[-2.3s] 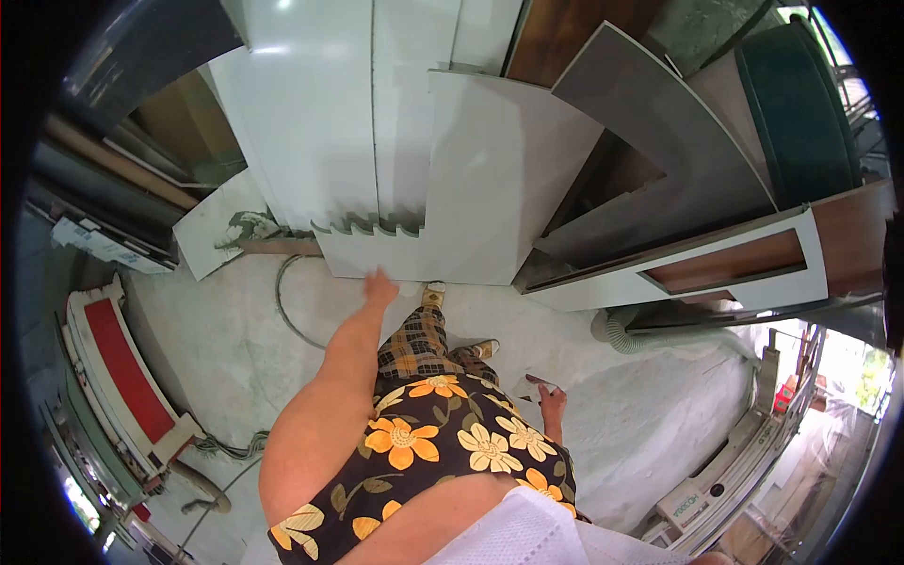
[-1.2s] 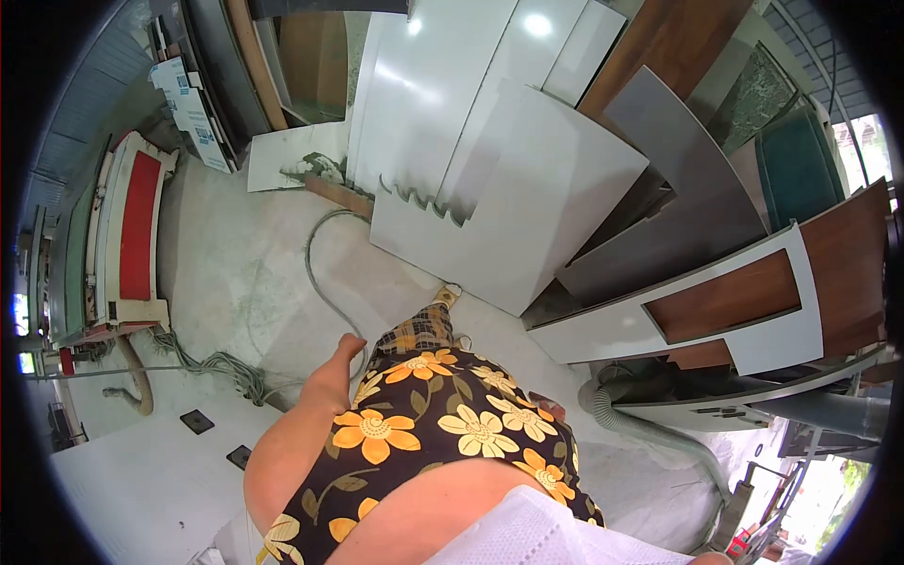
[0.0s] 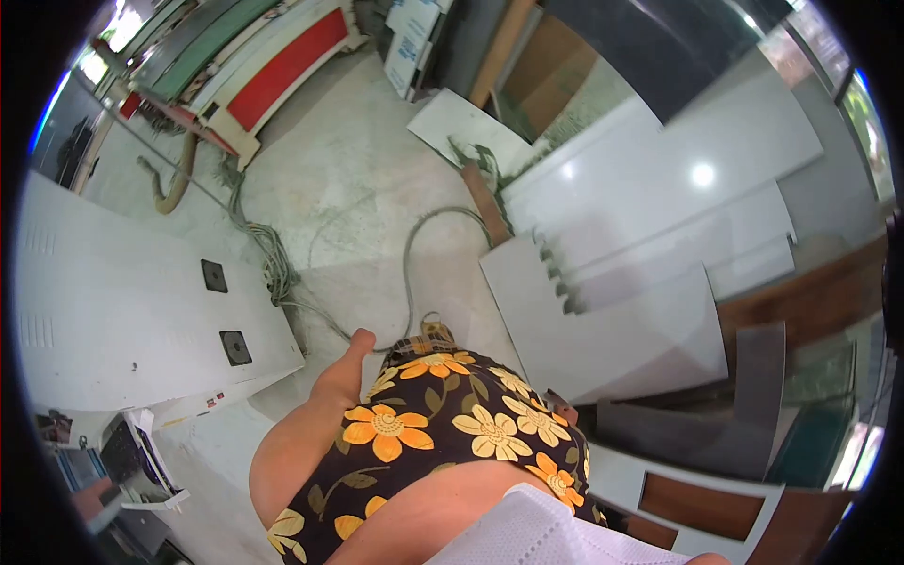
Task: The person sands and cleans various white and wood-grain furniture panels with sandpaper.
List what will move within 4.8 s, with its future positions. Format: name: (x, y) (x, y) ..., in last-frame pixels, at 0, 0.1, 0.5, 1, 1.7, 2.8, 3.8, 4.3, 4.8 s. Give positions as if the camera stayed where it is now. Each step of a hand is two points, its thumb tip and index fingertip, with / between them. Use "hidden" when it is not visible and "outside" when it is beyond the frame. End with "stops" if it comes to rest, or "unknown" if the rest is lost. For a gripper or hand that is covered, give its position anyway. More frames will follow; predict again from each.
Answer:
folded sandpaper piece: (554, 400) (556, 390) (546, 365) (562, 339) hidden (451, 176) (332, 68) (283, 49) (244, 34)
left hand: (369, 344)/(363, 346) (377, 332)/(370, 335) (375, 307)/(371, 315) (371, 380)/(366, 388) (372, 319)/(376, 330) (304, 240)/(309, 249) (272, 127)/(275, 133) (246, 79)/(248, 85) (229, 32)/(226, 42)
right hand: (560, 404)/(555, 402) (560, 393)/(558, 397) (554, 366)/(553, 369) (567, 335)/(570, 340) (588, 291)/(596, 295) (453, 171)/(462, 173) (334, 63)/(338, 63) (289, 43)/(291, 45) (250, 32)/(250, 34)

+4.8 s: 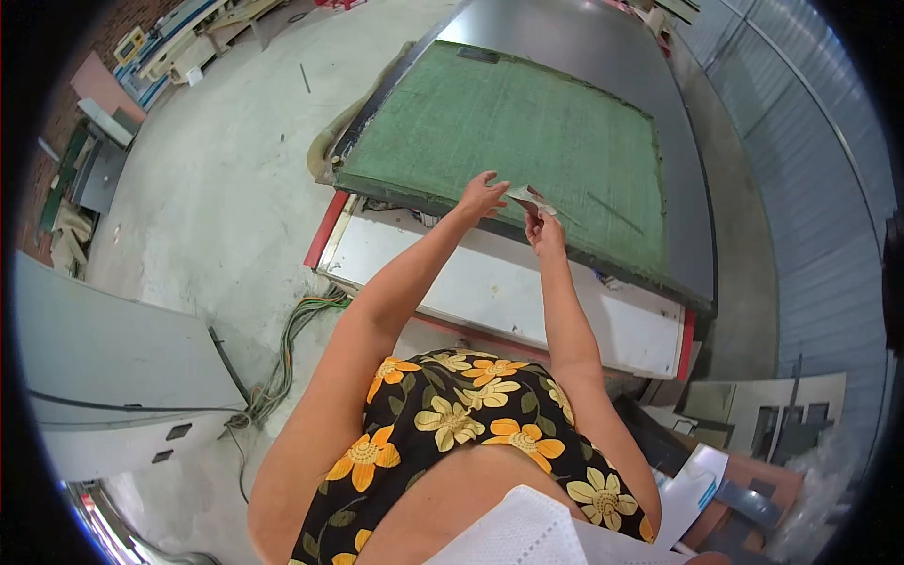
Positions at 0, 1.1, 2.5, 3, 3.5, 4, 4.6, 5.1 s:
folded sandpaper piece: (531, 202) (546, 188) stops
left hand: (509, 184)/(494, 175) (416, 179)/(403, 171) (213, 226)/(218, 227) (245, 202)/(242, 206) (234, 193)/(230, 199) (274, 107)/(274, 113) (348, 54)/(348, 59) (373, 39)/(373, 45)
right hand: (540, 210)/(537, 210) (424, 190)/(401, 188) (220, 248)/(225, 240) (309, 136)/(317, 134) (326, 105)/(336, 106) (369, 66)/(382, 66) (411, 38)/(432, 40) (458, 33)/(475, 37)

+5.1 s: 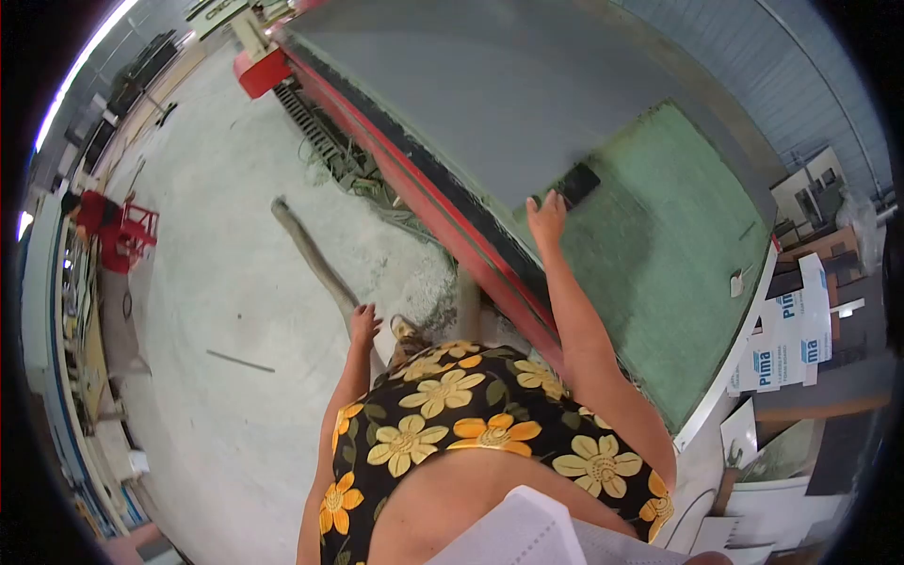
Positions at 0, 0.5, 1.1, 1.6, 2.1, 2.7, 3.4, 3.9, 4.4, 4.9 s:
black smartphone: (573, 185) (576, 183) (578, 192) (553, 121) (510, 113) (485, 91) stops
left hand: (372, 303)/(369, 304) (302, 297)/(301, 303) (310, 233)/(310, 241) (331, 218)/(331, 223) (315, 221)/(316, 227) (311, 236)/(312, 243) (427, 117)/(432, 97) (458, 122)/(460, 98) stops
right hand: (529, 201)/(555, 190) (559, 191)/(584, 196) (581, 191)/(586, 208) (557, 136)/(564, 138) (518, 109)/(517, 117) (485, 99)/(499, 95) (449, 97)/(459, 82) (452, 102)/(461, 84) (530, 80)/(549, 77) (449, 99)/(456, 82)

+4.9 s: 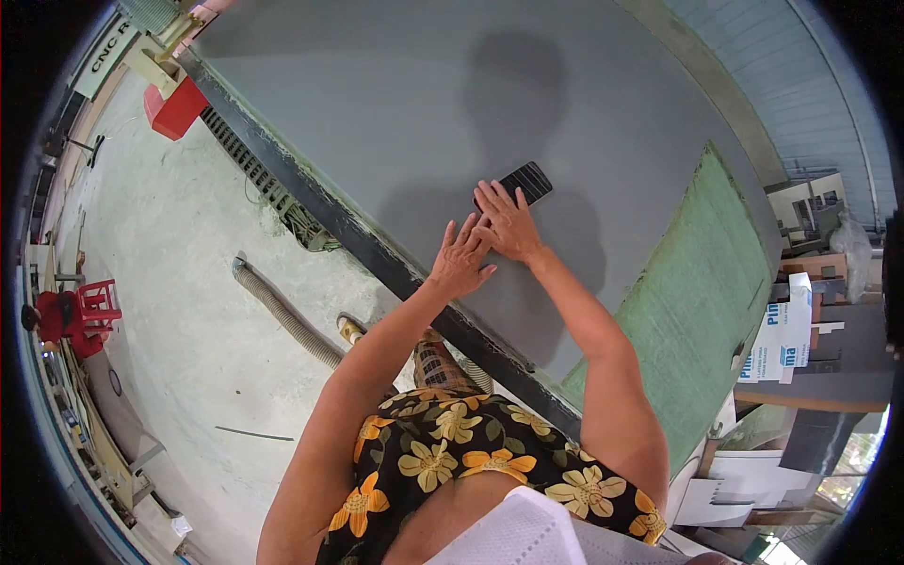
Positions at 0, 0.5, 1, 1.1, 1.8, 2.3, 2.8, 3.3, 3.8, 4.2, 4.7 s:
left hand: (493, 265)/(494, 227) (487, 265)/(487, 225) (318, 373)/(293, 357) (313, 398)/(296, 391) (271, 398)/(285, 399) (223, 354)/(235, 354) (194, 289)/(202, 290) (146, 256)/(153, 257) (128, 278)/(132, 282) (119, 246)/(122, 252) (123, 187)/(125, 195)
right hand: (477, 228)/(483, 191) (559, 202)/(585, 184) (429, 290)/(447, 251) unknown

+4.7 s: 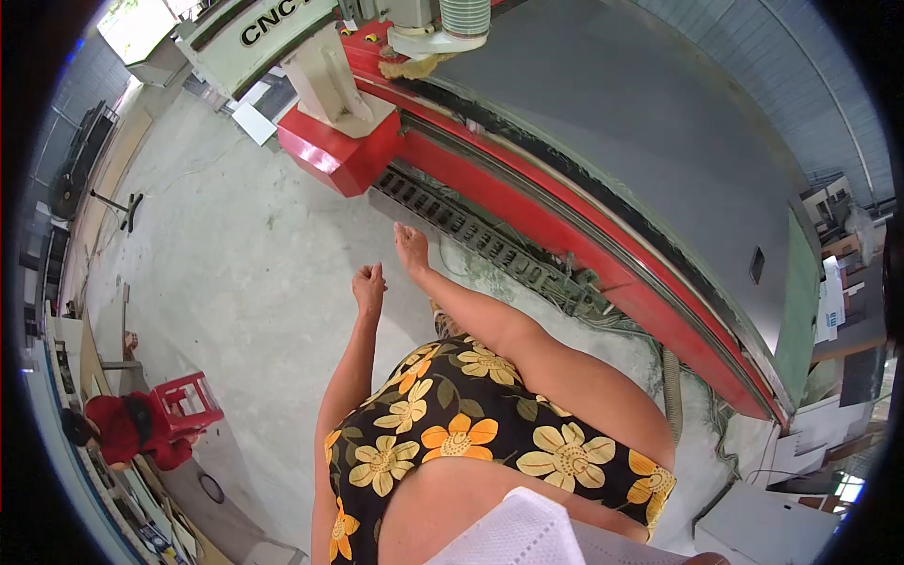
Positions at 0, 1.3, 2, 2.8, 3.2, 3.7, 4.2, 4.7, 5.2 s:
left hand: (378, 261)/(381, 275) (383, 201)/(373, 214) (419, 301)/(415, 304) (517, 458)/(514, 454) (578, 484)/(575, 481) (633, 511)/(631, 509) (651, 554)/(649, 551) outside outside
right hand: (395, 223)/(399, 241) (404, 200)/(395, 215) (426, 331)/(415, 340) (506, 495)/(489, 491) (558, 524)/(542, 520) (611, 553)/(604, 550) outside outside outside

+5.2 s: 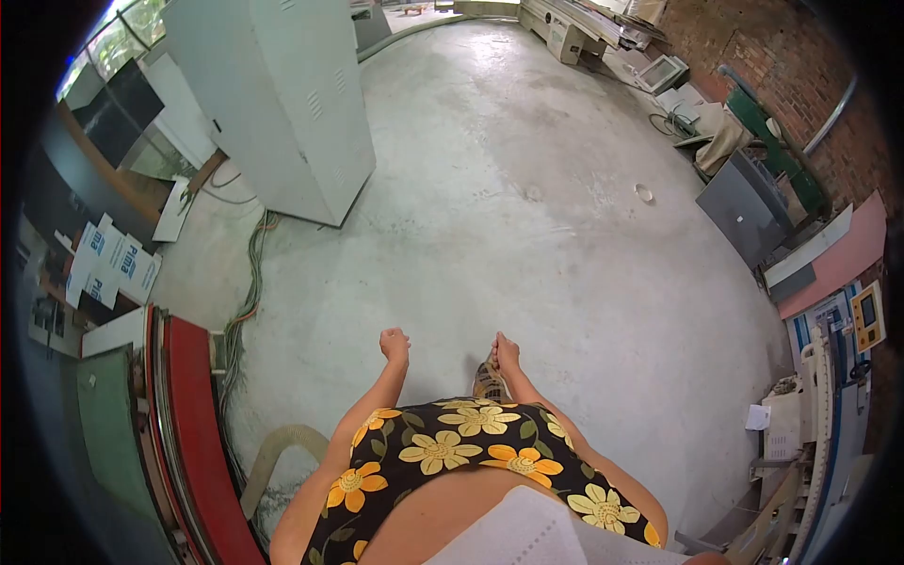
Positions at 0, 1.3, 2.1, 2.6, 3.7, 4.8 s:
left hand: (397, 328)/(397, 330) (449, 124)/(449, 128) (485, 82)/(485, 85) (501, 70)/(500, 73) (528, 63)/(528, 65) (573, 34)/(573, 35)
right hand: (498, 331)/(495, 345) (535, 133)/(530, 138) (562, 89)/(558, 92) (567, 82)/(563, 84) (596, 69)/(593, 70) (595, 36)/(594, 37)

